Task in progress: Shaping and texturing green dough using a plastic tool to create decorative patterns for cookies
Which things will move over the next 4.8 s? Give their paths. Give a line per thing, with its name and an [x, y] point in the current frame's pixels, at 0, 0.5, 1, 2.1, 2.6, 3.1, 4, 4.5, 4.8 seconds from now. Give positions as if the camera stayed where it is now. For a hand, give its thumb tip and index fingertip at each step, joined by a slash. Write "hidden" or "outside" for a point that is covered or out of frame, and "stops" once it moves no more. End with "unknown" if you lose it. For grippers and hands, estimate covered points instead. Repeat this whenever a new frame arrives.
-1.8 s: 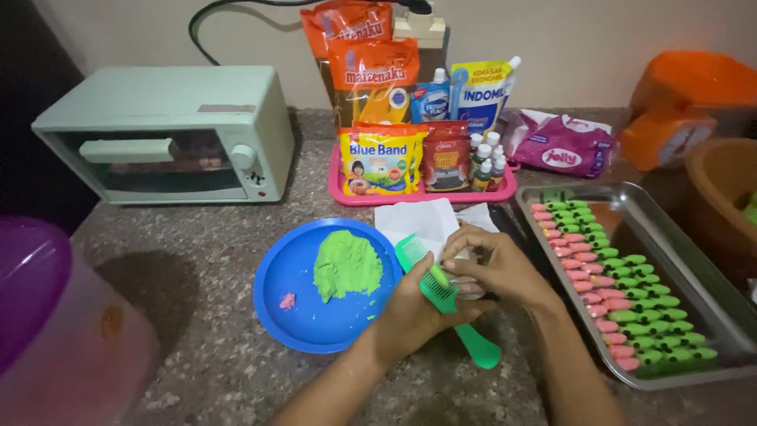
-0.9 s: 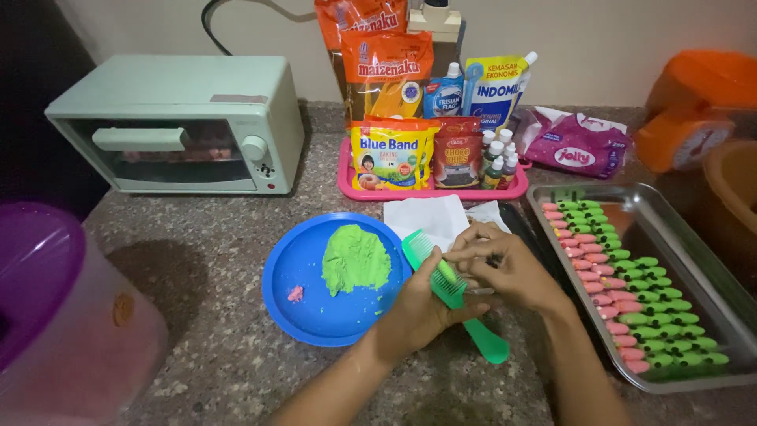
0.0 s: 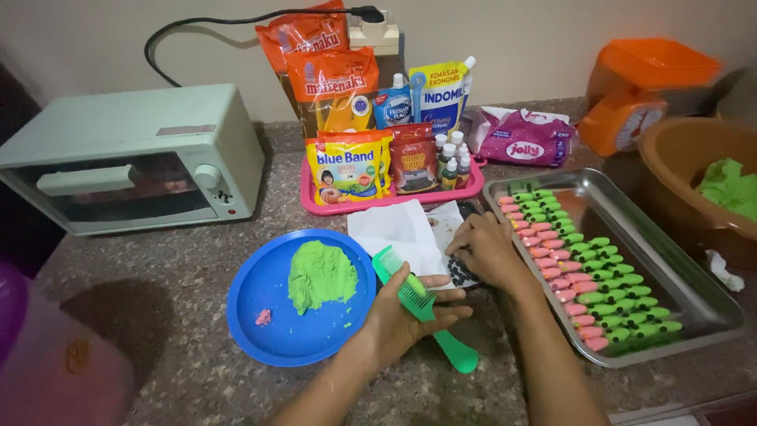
green plastic comb: [421, 308] [417, 291] [397, 284] [405, 288] [400, 282] [389, 272] [395, 271] [541, 279] [542, 281]
small green dough piece: [416, 285] [407, 273] [388, 269] [396, 272] [394, 265] [392, 260] [410, 239] [594, 208] [611, 222]
left hand: [409, 263]/[446, 281] [394, 255]/[435, 258] [379, 255]/[414, 244] [381, 256]/[419, 242] [380, 253]/[408, 233] [374, 246]/[405, 222] [372, 245]/[406, 230] [500, 241]/[552, 244] [507, 241]/[561, 240]
right hand: [456, 253]/[447, 255] [440, 238]/[437, 240] [394, 269]/[391, 272] [400, 264]/[392, 252] [393, 268]/[386, 257] [390, 271]/[388, 250] [418, 245]/[416, 232] [596, 214]/[594, 204] [616, 226]/[611, 215]

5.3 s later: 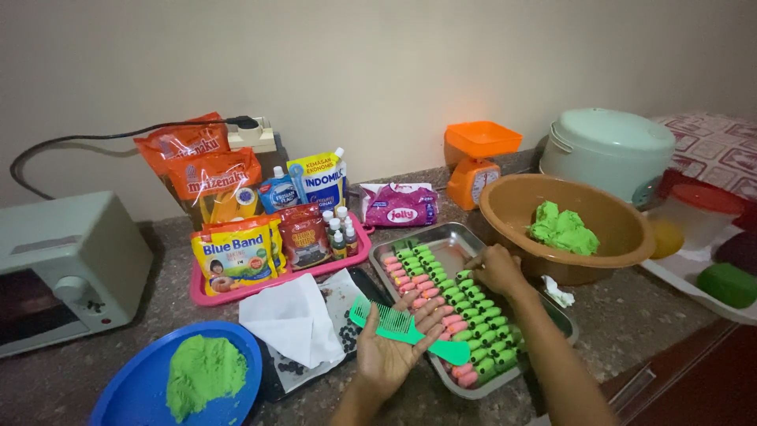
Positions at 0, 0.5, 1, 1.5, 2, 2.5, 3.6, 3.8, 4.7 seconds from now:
green plastic comb: [408, 331] [407, 332] [405, 330] [368, 317] [152, 340] [133, 345] [133, 351] [131, 352] [182, 348]
small green dough piece: hidden hidden hidden hidden hidden hidden hidden [205, 417] [177, 385]
left hand: [376, 301]/[419, 290] [375, 301]/[419, 290] [373, 301]/[417, 290] [331, 292]/[366, 279] [98, 329]/[142, 299] [76, 338]/[113, 305] [76, 347]/[115, 314] [75, 347]/[115, 314] [153, 332]/[200, 305]
right hand: [470, 275]/[463, 266] [467, 272]/[462, 272] [465, 271]/[460, 269] [420, 255]/[424, 259] [256, 338]/[246, 326] [182, 405]/[153, 396] [199, 423]/outside outside/[198, 424] [184, 386]/[177, 380]

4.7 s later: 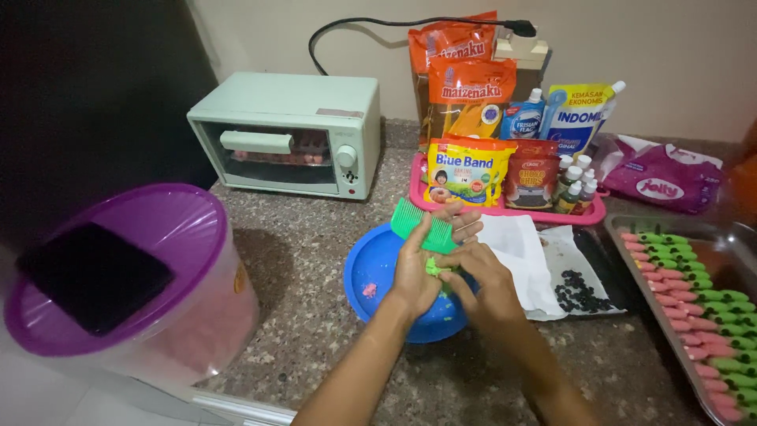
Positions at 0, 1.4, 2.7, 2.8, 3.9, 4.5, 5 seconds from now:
green plastic comb: [440, 237] [447, 244] [486, 275] [477, 264] [413, 228] [404, 229] [405, 231]
small green dough piece: [433, 266] [440, 272] hidden hidden [402, 249] stops
left hand: [426, 214]/[461, 205] [441, 224]/[467, 220] [452, 234]/[488, 226] [448, 235]/[478, 225] [386, 207]/[410, 193] [373, 211]/[394, 195] [375, 211]/[397, 195]
right hand: [441, 270]/[436, 262] [447, 268]/[442, 269] [462, 263]/[465, 295] [467, 278]/[460, 279] [476, 253]/[469, 245] [448, 268]/[436, 249] [443, 284]/[434, 289]

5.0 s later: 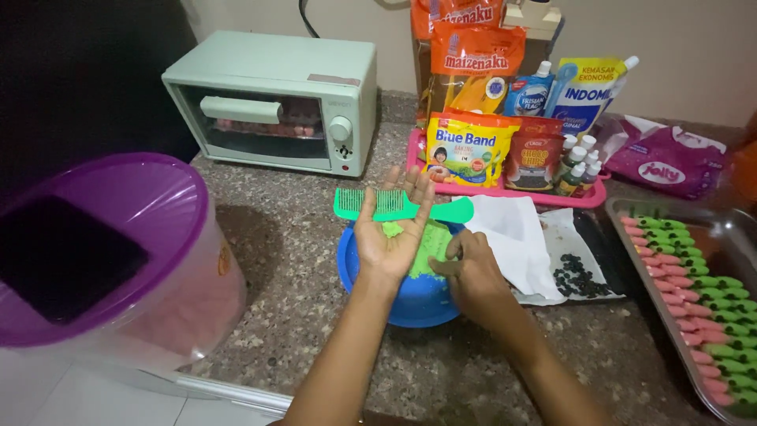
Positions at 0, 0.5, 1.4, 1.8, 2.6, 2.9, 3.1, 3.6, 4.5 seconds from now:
green plastic comb: [402, 208] [411, 209] [446, 225] stops
small green dough piece: [393, 230] [400, 232] [430, 254] [433, 251] stops
left hand: [370, 186]/[394, 169] [381, 185]/[408, 168] [430, 200]/[465, 191] [428, 199]/[463, 186] [425, 201]/[462, 192] stops
right hand: [439, 265]/[430, 269] [459, 259]/[448, 240] [439, 259]/[433, 248] [440, 259]/[445, 255] [445, 257]/[438, 243] stops

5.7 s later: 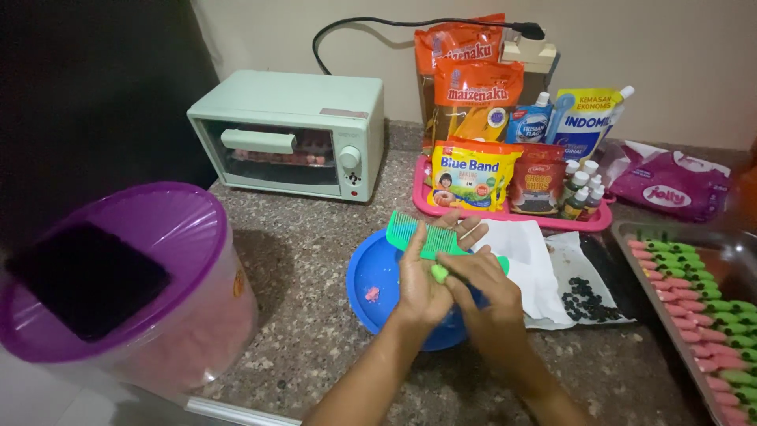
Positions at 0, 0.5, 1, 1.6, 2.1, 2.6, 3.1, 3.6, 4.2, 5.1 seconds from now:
green plastic comb: [446, 245] [448, 248] [446, 245] [454, 253] [494, 270] [485, 267] [467, 251] [471, 262] [458, 245] [462, 250]
small green dough piece: [439, 272] [437, 276] [443, 273] [446, 275] [449, 275] [452, 274] [455, 274] [453, 274] [451, 274] [460, 283]
left hand: [423, 223]/[456, 215] [432, 223]/[468, 220] [427, 222]/[462, 215] [439, 227]/[465, 225] [448, 230]/[481, 210] [445, 228]/[494, 206] [429, 225]/[474, 215] [437, 233]/[457, 206] [418, 221]/[465, 196] [438, 222]/[481, 189]
right hand: [447, 276]/[439, 260] [441, 280]/[436, 270] [452, 274]/[443, 261] [471, 261]/[463, 230] [461, 218]/[460, 166] [473, 238]/[472, 185] [479, 215]/[466, 172] [450, 201]/[454, 159] [462, 201]/[467, 161] [435, 200]/[458, 170]

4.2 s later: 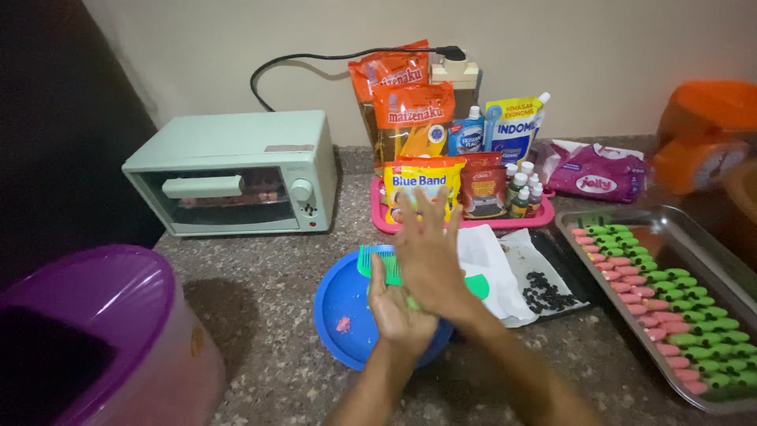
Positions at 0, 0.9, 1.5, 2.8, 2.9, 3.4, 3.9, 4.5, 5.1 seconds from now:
green plastic comb: [416, 272] [419, 279] [419, 275] [448, 292] [443, 286] [453, 298] [415, 273] [398, 272] [426, 284]
small green dough piece: [414, 302] [423, 310] [417, 305] [453, 289] [446, 284] [456, 283] [413, 261] [397, 271] [432, 282]
left hand: [375, 255]/[416, 225] [392, 256]/[428, 218] [378, 261]/[412, 235] [448, 273]/[461, 241] [437, 267]/[451, 238] [457, 276]/[489, 256] [398, 255]/[417, 233] [374, 247]/[400, 229] [430, 271]/[474, 251]
right hand: [413, 231]/[412, 192] [389, 232]/[405, 202] [432, 237]/[426, 200] [468, 215]/[465, 185] [465, 219]/[458, 188] [469, 222]/[462, 193] [436, 246]/[442, 206] [396, 276]/[401, 236] [441, 243]/[430, 213]

